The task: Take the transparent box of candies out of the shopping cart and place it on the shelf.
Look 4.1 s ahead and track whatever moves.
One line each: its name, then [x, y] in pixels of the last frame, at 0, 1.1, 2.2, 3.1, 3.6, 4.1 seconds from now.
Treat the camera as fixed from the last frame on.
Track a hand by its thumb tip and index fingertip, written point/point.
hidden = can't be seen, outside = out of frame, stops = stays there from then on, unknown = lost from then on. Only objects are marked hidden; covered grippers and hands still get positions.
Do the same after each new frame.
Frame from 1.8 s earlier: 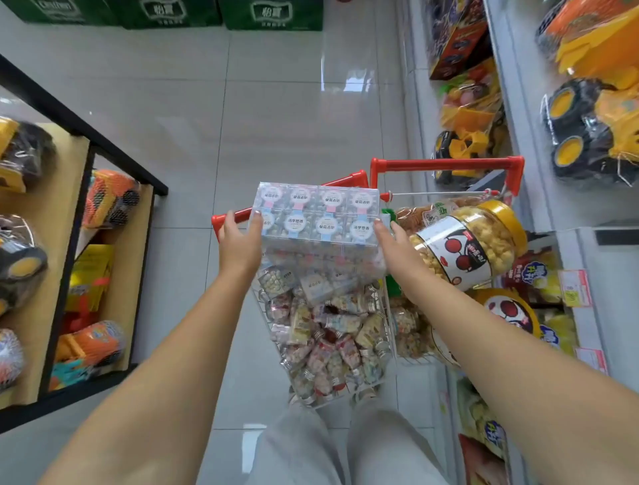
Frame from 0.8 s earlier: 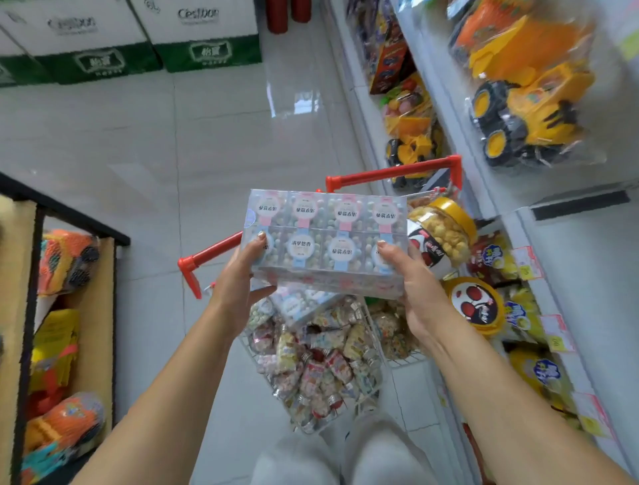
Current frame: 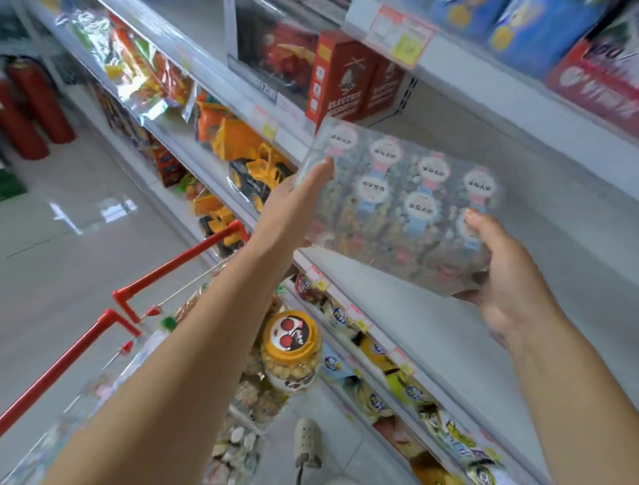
clear multipack of candy boxes: [401, 205] [440, 150] [435, 123] hidden hidden hidden
clear multipack of candy boxes: [115, 441] [115, 441] [115, 441] [115, 441] [137, 395] [135, 412]
left hand: [330, 156]/[335, 179] [426, 116]/[382, 103] [434, 137]/[408, 113] [81, 403]/[75, 386] [109, 446]/[98, 462] [86, 448]/[100, 468]
right hand: [462, 216]/[447, 221] [451, 190]/[503, 148] [452, 156]/[505, 119] [170, 382]/[164, 354] [156, 376]/[168, 383] [168, 396]/[169, 393]

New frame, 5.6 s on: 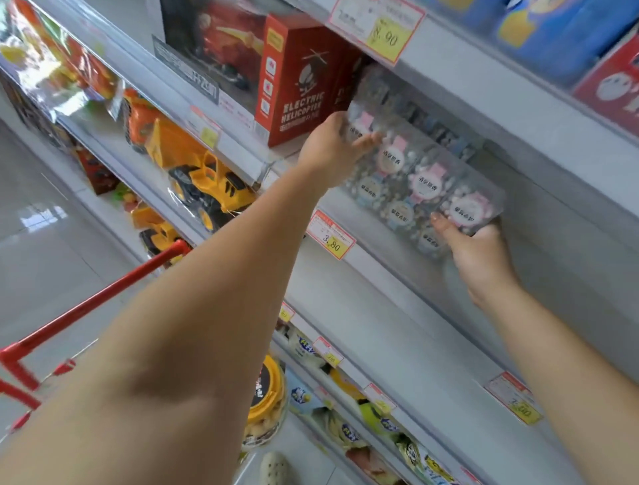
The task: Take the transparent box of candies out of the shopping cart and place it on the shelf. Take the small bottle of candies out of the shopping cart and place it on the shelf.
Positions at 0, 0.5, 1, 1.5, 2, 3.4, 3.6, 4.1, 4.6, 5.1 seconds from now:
clear multipack of candy boxes: [419, 182] [403, 149] [400, 142] hidden hidden hidden hidden hidden hidden hidden
left hand: [380, 130]/[353, 128] [378, 139]/[358, 124] [378, 134]/[364, 131] [64, 348]/[81, 323] outside outside outside outside outside outside
right hand: [433, 212]/[448, 205] [412, 175]/[444, 174] [407, 183]/[430, 185] [218, 329]/[202, 318] outside outside outside outside outside outside

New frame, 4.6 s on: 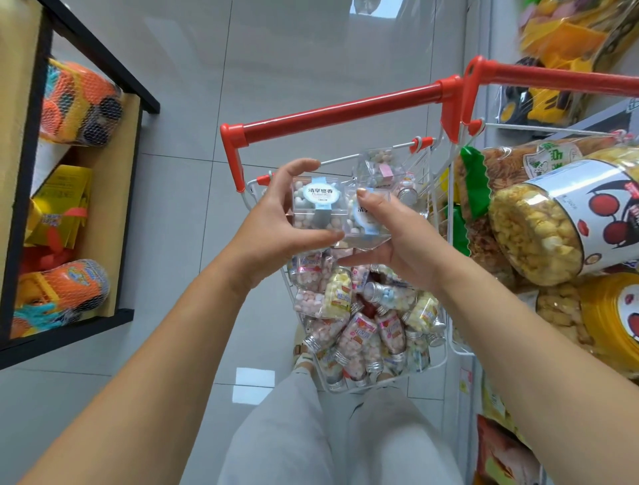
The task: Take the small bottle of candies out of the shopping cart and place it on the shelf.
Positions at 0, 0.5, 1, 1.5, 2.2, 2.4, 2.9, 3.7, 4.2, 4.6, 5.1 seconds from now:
small clear candy box with blue label: [319, 205] [290, 224] [305, 277] [411, 267] outside hidden hidden hidden hidden hidden hidden
small clear candy box with blue label: [366, 214] [342, 233] [352, 292] [461, 300] hidden hidden hidden hidden hidden hidden hidden
small clear candy box with blue label: hidden hidden hidden [320, 230] outside hidden hidden hidden hidden hidden hidden
left hand: [345, 243]/[324, 166] [320, 263]/[296, 203] [314, 269]/[321, 242] [326, 259]/[302, 203] outside unknown
right hand: [355, 197]/[344, 204] [335, 215]/[312, 226] [330, 263]/[313, 265] [447, 267]/[432, 253] unknown

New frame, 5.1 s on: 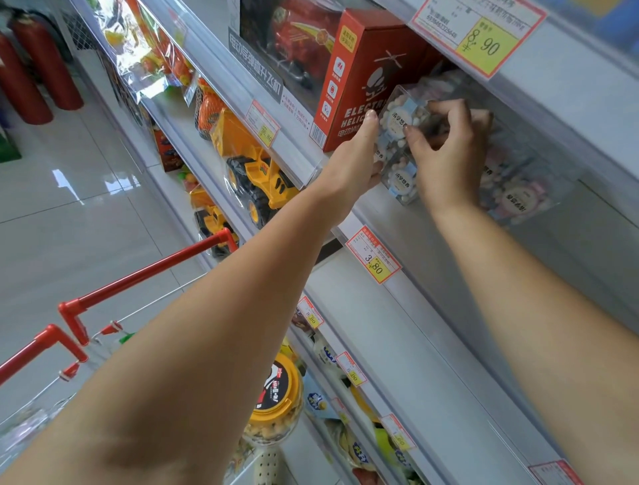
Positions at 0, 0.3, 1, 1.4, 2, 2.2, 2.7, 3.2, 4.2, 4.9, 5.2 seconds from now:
small clear candy box with pink label: [21, 436] [21, 436] [21, 436] [21, 436] [9, 442] outside outside outside outside outside outside
small clear candy box with pink label: hidden hidden hidden hidden hidden hidden [57, 481] [57, 481] [86, 457] outside outside
left hand: [372, 116]/[372, 132] [375, 119]/[374, 134] [20, 383]/[54, 368] outside outside outside outside outside outside outside outside
right hand: [407, 128]/[425, 111] [405, 128]/[425, 108] [135, 379]/[118, 370] outside/[92, 462] outside/[19, 421] outside [34, 423]/[23, 420] [88, 456]/[62, 468] [70, 471]/[102, 432] outside/[10, 462] outside/[12, 453]

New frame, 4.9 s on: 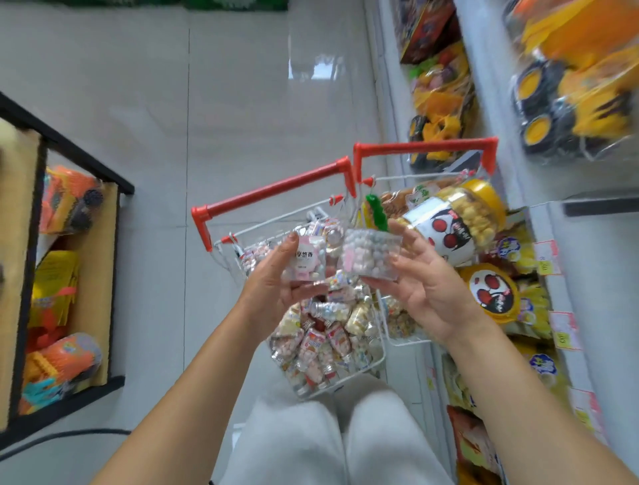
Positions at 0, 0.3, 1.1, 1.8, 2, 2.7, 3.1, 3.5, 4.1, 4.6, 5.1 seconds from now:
small clear candy box with pink label: [305, 258] [390, 248] outside outside outside outside outside outside outside outside outside
small clear candy box with pink label: [370, 254] [454, 254] outside outside outside outside outside outside stops
left hand: [296, 238]/[312, 246] [393, 214]/[403, 230] outside outside outside outside outside outside outside outside outside
right hand: [387, 261]/[383, 229] [502, 246]/[449, 219] outside outside outside outside outside outside outside outside outside

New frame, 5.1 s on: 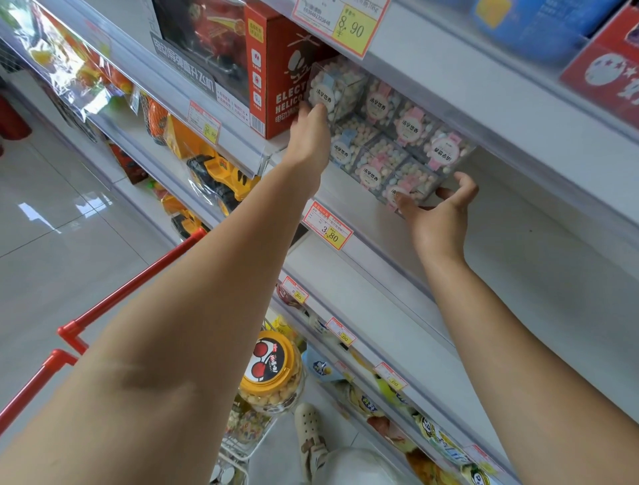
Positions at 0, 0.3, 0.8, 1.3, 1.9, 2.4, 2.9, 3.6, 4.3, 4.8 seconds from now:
small bottle of pastel candies: hidden hidden [149, 454] [149, 454] [143, 466] [138, 445] [120, 437] [146, 407] [159, 407] [91, 460]
small bottle of pastel candies: hidden hidden hidden outside outside outside outside [104, 477] [111, 479] outside
left hand: [318, 111]/[312, 108] [280, 115]/[278, 118] [13, 473]/[32, 451] outside outside outside outside outside outside outside
right hand: [396, 194]/[449, 175] [398, 208]/[431, 189] [130, 423]/[129, 405] [135, 470]/[128, 447] [138, 475]/[120, 459] [117, 481]/[123, 444] [81, 481]/[114, 433] [105, 471]/[131, 422] [129, 464]/[138, 434] outside

